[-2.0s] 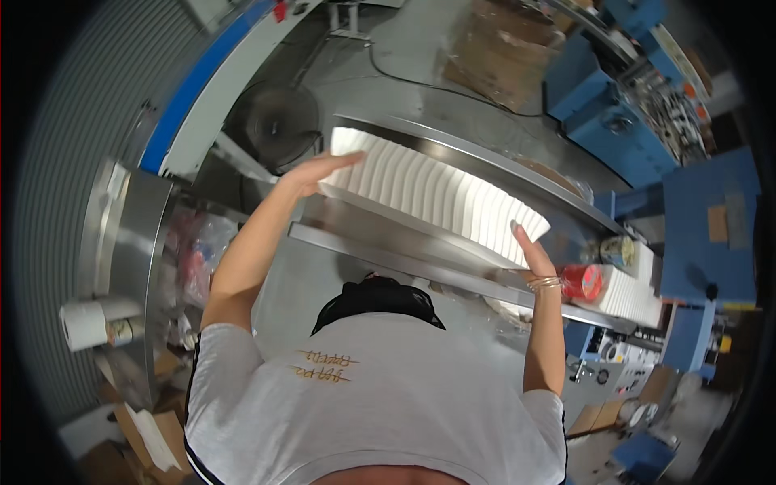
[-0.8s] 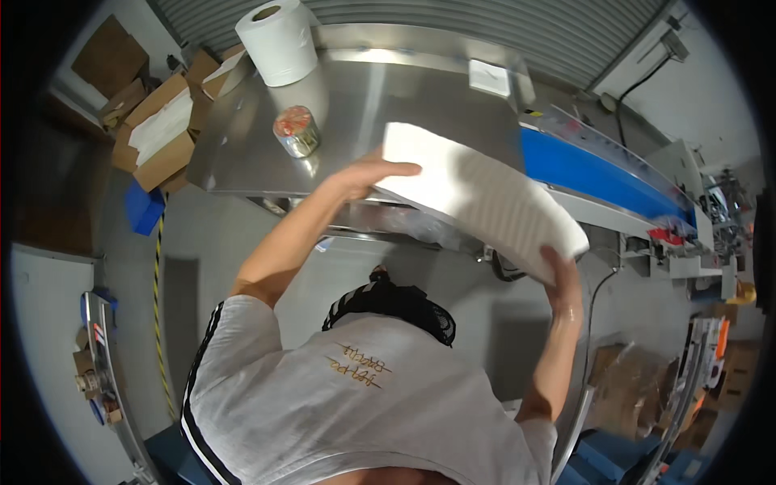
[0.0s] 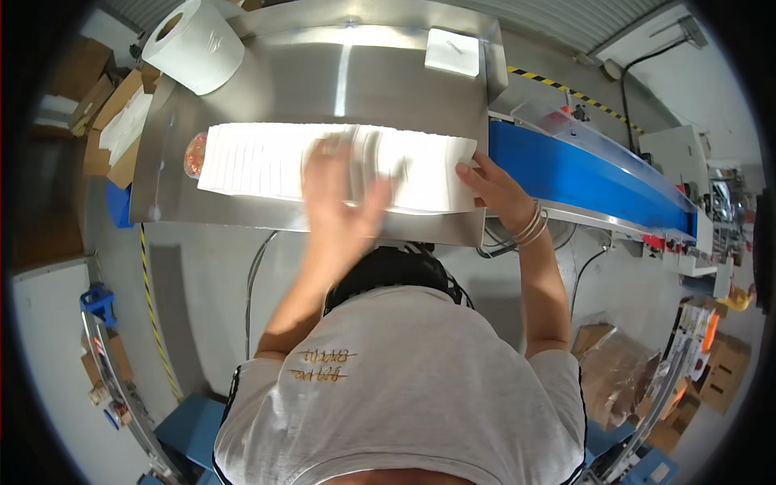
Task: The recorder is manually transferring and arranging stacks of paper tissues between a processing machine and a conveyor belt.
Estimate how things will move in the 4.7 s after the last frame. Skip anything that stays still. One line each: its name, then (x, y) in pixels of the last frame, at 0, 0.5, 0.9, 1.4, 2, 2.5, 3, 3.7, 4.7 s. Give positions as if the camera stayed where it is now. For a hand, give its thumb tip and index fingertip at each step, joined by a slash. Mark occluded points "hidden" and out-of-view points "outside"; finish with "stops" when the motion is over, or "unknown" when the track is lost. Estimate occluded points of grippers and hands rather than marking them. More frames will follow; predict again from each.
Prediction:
long row of folded white tissues: (337, 165) (369, 158) stops
small white tissue bundle: hidden hidden (489, 167) (528, 161) (622, 189) (622, 189) (622, 189) (622, 189) hidden
small white tissue bundle: hidden hidden hidden hidden (475, 173) (559, 165) (619, 187) (619, 187) hidden
small white tissue bundle: hidden hidden hidden hidden hidden hidden (487, 170) (612, 184) (612, 184)
small white tissue bundle: hidden hidden hidden hidden hidden hidden hidden (463, 172) (618, 185)
left hand: (386, 184)/(349, 142) (447, 202)/(448, 165) (443, 203)/(456, 174) (428, 195)/(433, 165) (431, 198)/(438, 176) (416, 199)/(422, 172) (406, 194)/(405, 169) (405, 197)/(409, 170) (395, 192)/(391, 169)
right hand: (456, 166)/(455, 165) (463, 165)/(460, 138) (470, 174)/(459, 149) (534, 145)/(538, 150) (458, 178)/(451, 153) (544, 152)/(566, 144) (489, 150)/(489, 149) (446, 162)/(440, 145) (460, 158)/(453, 144)

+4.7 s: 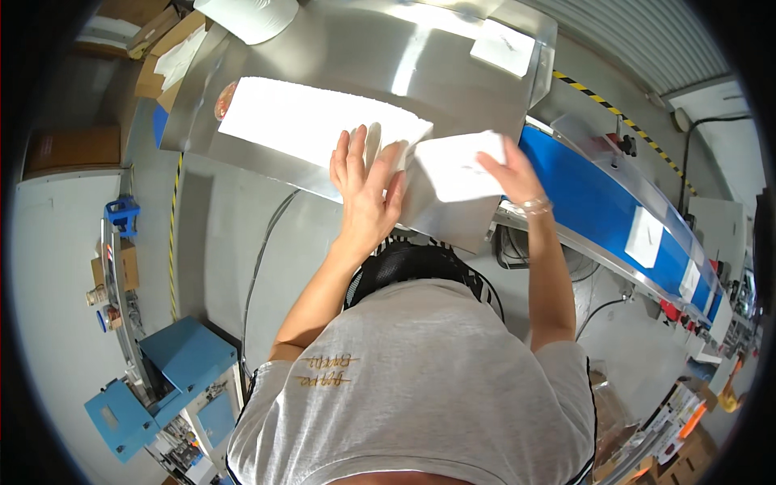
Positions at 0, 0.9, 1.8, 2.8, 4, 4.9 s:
small white tissue bundle: (461, 166) (640, 230) (640, 230) hidden hidden hidden
small white tissue bundle: hidden (431, 163) (498, 147) (496, 141) (574, 185) (667, 254)
left hand: (399, 175)/(399, 150) (387, 183)/(396, 172) (373, 176)/(384, 164) (375, 175)/(383, 166) (371, 173)/(375, 146) (383, 170)/(382, 147)
right hand: (481, 157)/(480, 142) (430, 179)/(430, 156) (495, 173)/(512, 154) (497, 186)/(504, 175) (583, 179)/(609, 177) (463, 152)/(463, 136)

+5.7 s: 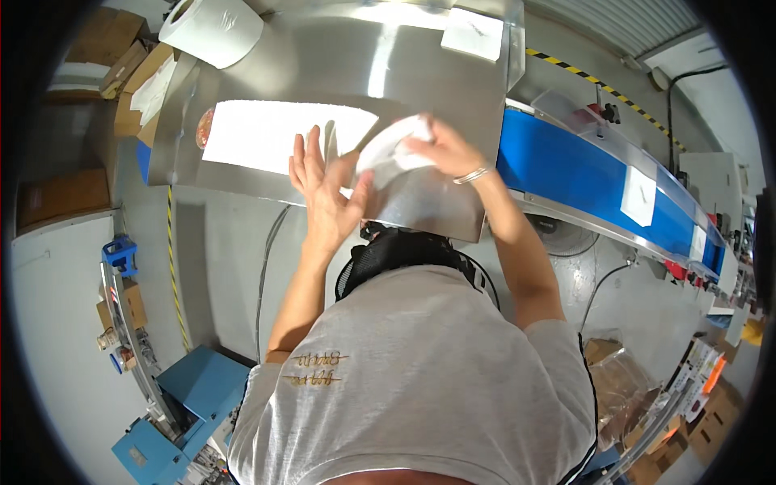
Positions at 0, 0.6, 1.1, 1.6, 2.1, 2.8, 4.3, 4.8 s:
small white tissue bundle: (390, 148) (676, 216) (676, 216) (676, 216) (676, 216) hidden hidden hidden
small white tissue bundle: hidden hidden (446, 146) (592, 167) (592, 167) (592, 167) hidden hidden
small white tissue bundle: hidden hidden hidden (339, 140) (526, 136) (627, 183) (627, 183) hidden
small white tissue bundle: hidden hidden hidden hidden hidden (372, 142) (622, 183) (622, 183)
small white tissue bundle: hidden hidden hidden hidden hidden hidden (277, 132) (488, 133)
left hand: (357, 176)/(356, 153) (341, 172)/(347, 147) (327, 165)/(326, 139) (332, 170)/(340, 149) (316, 162)/(316, 136) (316, 164)/(314, 138) (304, 165)/(312, 143) (292, 158)/(292, 135)
right hand: (409, 141)/(405, 123) (524, 133)/(549, 117) (475, 129)/(477, 125) (415, 144)/(410, 110) (543, 135)/(550, 143) (413, 135)/(415, 119) (404, 132)/(406, 98) (531, 143)/(531, 133)

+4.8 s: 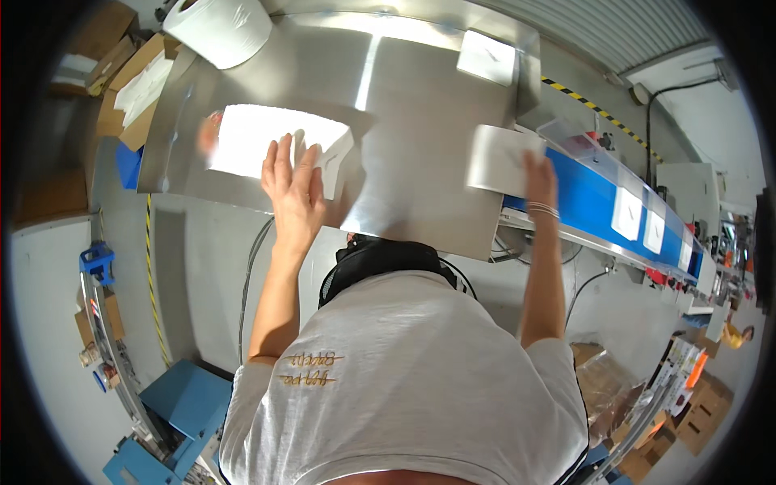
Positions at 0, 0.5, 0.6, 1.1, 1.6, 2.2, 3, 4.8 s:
small white tissue bundle: (506, 160) (608, 203) (608, 203) (608, 203) (608, 203) hidden hidden hidden
small white tissue bundle: hidden (355, 150) (355, 150) (555, 169) (616, 211) (616, 211) (616, 211) hidden
small white tissue bundle: hidden hidden hidden hidden (361, 155) (551, 172) (551, 172) hidden
small white tissue bundle: hidden hidden hidden hidden hidden hidden (525, 163) (666, 238)
left hand: (315, 173)/(317, 148) (323, 174)/(329, 154) (319, 171)/(318, 145) (305, 173)/(311, 151) (301, 171)/(298, 143) (302, 175)/(310, 157) (280, 164)/(286, 140) (265, 162)/(260, 137)
right hand: (534, 167)/(534, 157) (366, 155)/(358, 128) (366, 153)/(362, 130) (549, 158)/(574, 155) (381, 143)/(383, 129) (446, 148)/(454, 120) (530, 152)/(535, 153) (411, 135)/(414, 130)

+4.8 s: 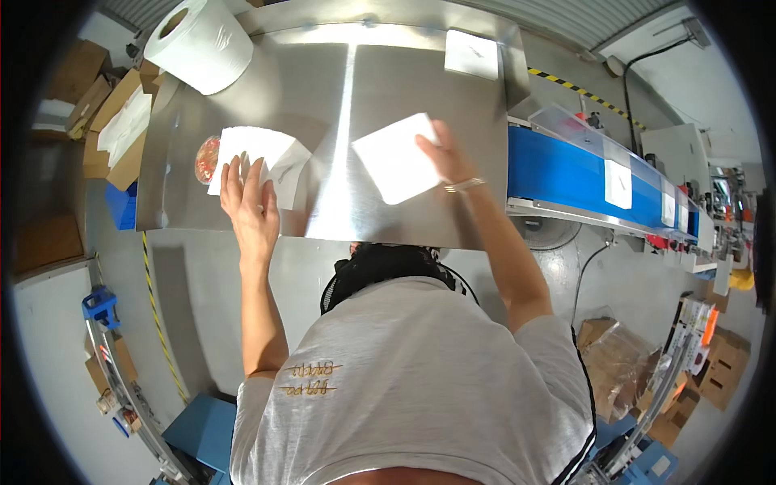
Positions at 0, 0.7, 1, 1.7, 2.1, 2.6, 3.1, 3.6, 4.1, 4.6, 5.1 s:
long row of folded white tissues: (258, 162) (258, 162) (258, 162) (258, 162) (258, 162) (258, 162) (255, 147) (335, 147) (439, 171) (429, 165) (427, 167)
small white tissue bundle: (399, 158) (672, 226) (672, 226) (672, 226) hidden hidden hidden hidden hidden hidden hidden
small white tissue bundle: hidden (287, 168) (366, 158) (589, 175) (589, 175) hidden hidden hidden hidden hidden hidden
small white tissue bundle: hidden hidden hidden (275, 165) (362, 151) (572, 161) (599, 180) (599, 180) hidden hidden hidden
small white tissue bundle: hidden hidden hidden hidden hidden hidden hidden (478, 164) (582, 172) (638, 193) (638, 193)
small white tissue bundle: hidden hidden hidden hidden hidden hidden hidden hidden hidden (524, 186) (563, 173)
left hand: (269, 184)/(261, 159) (276, 188)/(279, 170) (260, 183)/(252, 156) (264, 187)/(268, 169) (252, 179)/(242, 152) (253, 182)/(254, 160) (271, 181)/(232, 148) (327, 167)/(317, 139) (434, 197)/(443, 174) (429, 202)/(451, 185) (421, 191)/(427, 169)
right hand: (411, 140)/(412, 135) (338, 161)/(330, 134) (383, 138)/(389, 133) (364, 151)/(361, 120) (377, 139)/(383, 128) (544, 139)/(568, 130) (307, 153)/(304, 134) (479, 150)/(482, 147) (580, 166)/(599, 165) (476, 193)/(477, 162) (568, 169)/(564, 166)

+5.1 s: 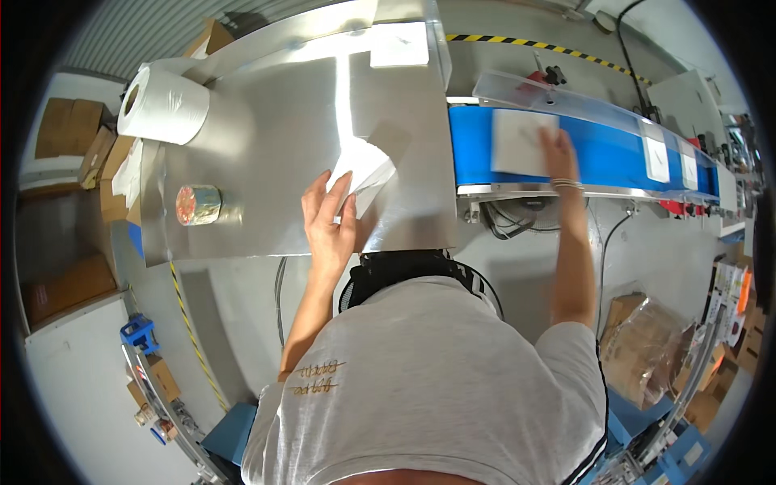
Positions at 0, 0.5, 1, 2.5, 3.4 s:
long row of folded white tissues: (361, 172) (367, 172) (354, 171) (432, 160) (579, 153)
small white tissue bundle: (524, 143) (614, 151) (614, 151) hidden hidden
small white tissue bundle: hidden hidden (365, 192) (611, 150) (690, 168)
left hand: (350, 199)/(348, 177) (353, 205)/(362, 183) (349, 208)/(359, 188) (397, 190)/(415, 178) (512, 167)/(516, 149)
right hand: (539, 137)/(536, 135) (427, 177)/(424, 142) (385, 201)/(372, 177) (618, 142)/(630, 139) (596, 149)/(593, 142)

